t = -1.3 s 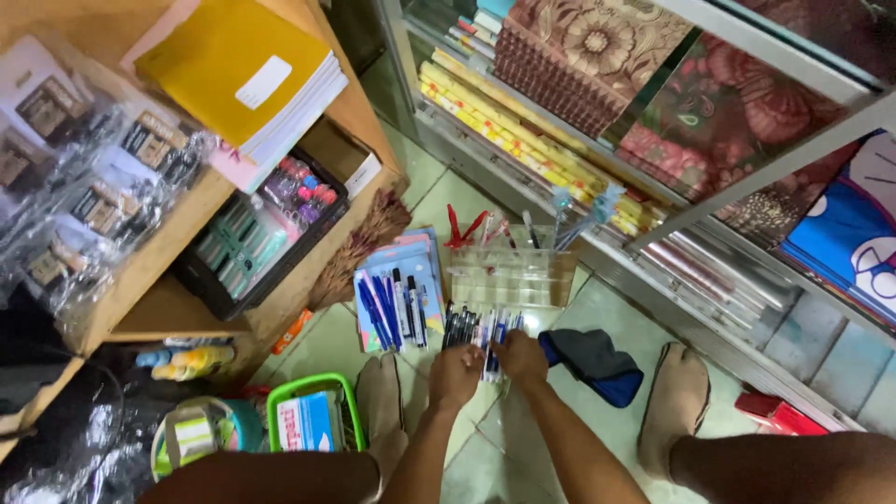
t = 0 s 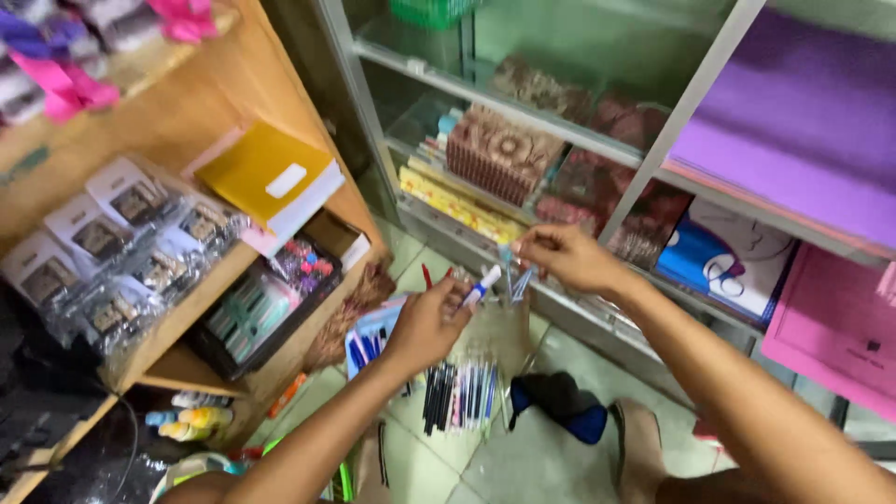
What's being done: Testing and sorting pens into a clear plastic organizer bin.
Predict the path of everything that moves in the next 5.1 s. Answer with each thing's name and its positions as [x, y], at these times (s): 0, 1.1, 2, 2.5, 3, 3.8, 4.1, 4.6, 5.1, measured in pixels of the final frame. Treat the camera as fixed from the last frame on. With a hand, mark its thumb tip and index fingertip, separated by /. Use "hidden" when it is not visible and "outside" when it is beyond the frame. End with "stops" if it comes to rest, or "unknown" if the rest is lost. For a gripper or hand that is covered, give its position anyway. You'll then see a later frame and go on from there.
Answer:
blue and white correction pen: [476, 293] [456, 295] [435, 270] [430, 273] [407, 276] [450, 259] [455, 258] [441, 260] [460, 246]
small white pen cap: [491, 276] [476, 289] [518, 249] [474, 254] [450, 256] [530, 247] [522, 253] [514, 236] [524, 228]
left hand: [472, 309]/[467, 295] [461, 284]/[462, 321] [452, 267]/[455, 268] [444, 270]/[443, 263] [423, 279]/[425, 266] [452, 251]/[469, 244] [457, 255]/[474, 245] [430, 232]/[461, 246] [459, 251]/[471, 237]
right hand: [518, 250]/[515, 255] [479, 297]/[468, 281] [519, 257]/[511, 245] [480, 256]/[468, 249] [456, 261]/[446, 252] [537, 241]/[523, 244] [527, 249]/[513, 250] [523, 237]/[512, 239] [528, 235]/[522, 231]

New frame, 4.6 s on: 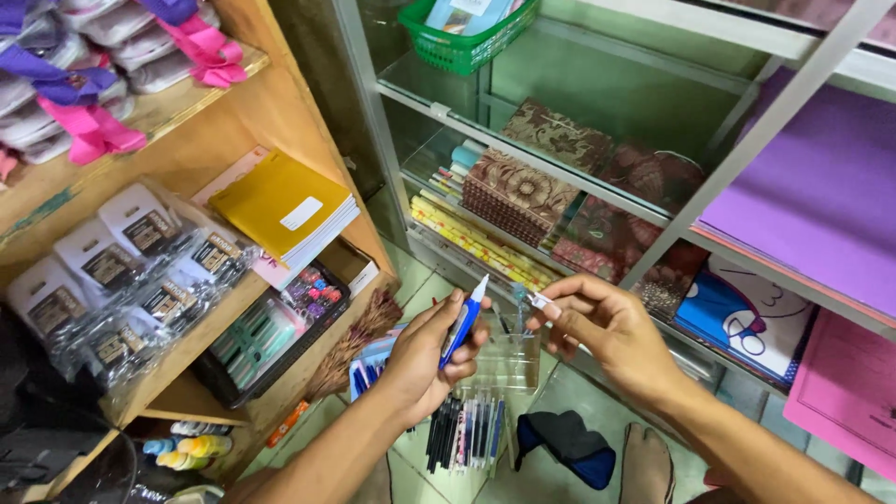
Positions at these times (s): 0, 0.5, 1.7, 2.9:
blue and white correction pen: [463, 322] [484, 310] [503, 309] [485, 329]
left hand: [454, 293]/[485, 307] [484, 316]/[496, 299] [500, 331]/[496, 297] [419, 369]/[434, 357]
right hand: [552, 306]/[539, 304] [558, 304]/[550, 296] [561, 306]/[550, 294] [492, 332]/[487, 324]

